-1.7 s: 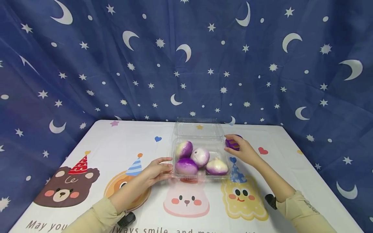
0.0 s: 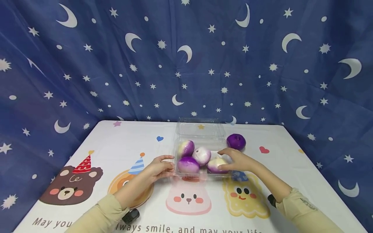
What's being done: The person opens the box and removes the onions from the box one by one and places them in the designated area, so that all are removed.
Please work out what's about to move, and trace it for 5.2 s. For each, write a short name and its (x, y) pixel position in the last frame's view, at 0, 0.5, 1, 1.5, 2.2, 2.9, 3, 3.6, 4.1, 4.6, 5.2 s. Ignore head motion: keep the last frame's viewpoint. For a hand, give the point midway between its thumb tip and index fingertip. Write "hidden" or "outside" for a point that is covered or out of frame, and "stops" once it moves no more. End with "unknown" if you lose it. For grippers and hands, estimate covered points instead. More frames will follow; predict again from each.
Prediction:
cream and purple onion: (217, 166) (218, 165) (217, 165) (219, 164) (220, 158) (232, 144) (233, 143) (244, 135) (250, 134) (253, 135) (256, 137)
right hand: (218, 160) (219, 163) (219, 165) (219, 162) (220, 157) (232, 143) (235, 142) (244, 134) (251, 134) (253, 134) (257, 135)

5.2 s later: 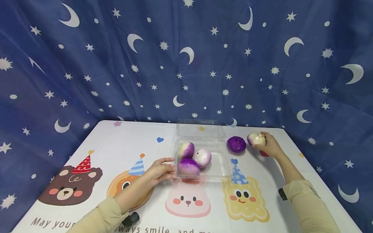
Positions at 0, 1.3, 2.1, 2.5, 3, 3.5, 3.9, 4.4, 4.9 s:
cream and purple onion: (256, 140) (255, 146) (256, 147) (258, 148) (257, 146) (254, 145) (255, 146) stops

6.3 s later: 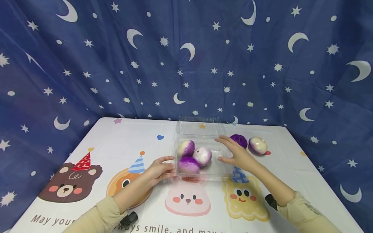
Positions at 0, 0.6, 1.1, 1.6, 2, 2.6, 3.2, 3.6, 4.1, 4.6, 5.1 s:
lilac and white onion: (202, 155) (202, 155) (202, 155) (202, 156) (203, 156) (206, 151) (210, 146) (213, 152) (224, 155) (231, 152) (240, 145)
right hand: (216, 149) (210, 154) (206, 155) (202, 156) (202, 156) (205, 149) (209, 144) (212, 148) (222, 150) (230, 146) (240, 138)

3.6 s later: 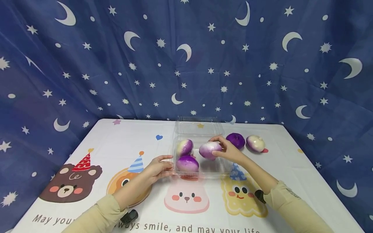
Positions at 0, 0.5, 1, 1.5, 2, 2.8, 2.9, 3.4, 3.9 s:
lilac and white onion: (210, 150) (221, 153) (228, 150) (237, 143) (241, 141) (255, 134) (258, 132) (267, 132) (272, 127)
right hand: (210, 147) (220, 148) (227, 144) (237, 136) (244, 135) (259, 130) (262, 130) (272, 129) (277, 122)

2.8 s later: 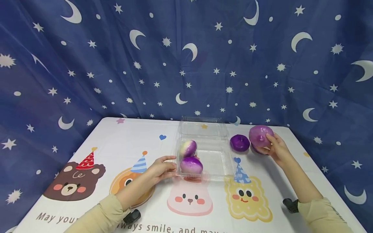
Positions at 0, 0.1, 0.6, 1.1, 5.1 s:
lilac and white onion: (261, 137) (264, 135) (273, 134) (280, 130) (281, 148)
right hand: (265, 133) (268, 132) (278, 131) (284, 125) (294, 144)

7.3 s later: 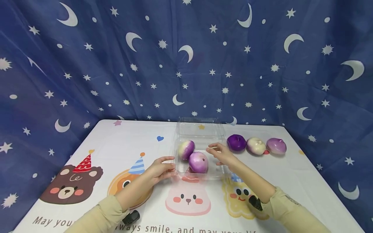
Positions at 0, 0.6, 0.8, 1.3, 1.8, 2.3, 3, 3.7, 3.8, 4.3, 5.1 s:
bright purple onion with pale base: (198, 162) (198, 162) (198, 162) (196, 163) (196, 162) (195, 161) (203, 160) (209, 151) (212, 150) (219, 150) (228, 152)
right hand: (208, 148) (201, 150) (199, 153) (192, 157) (191, 160) (191, 161) (198, 159) (207, 153) (209, 152) (217, 150) (227, 152)

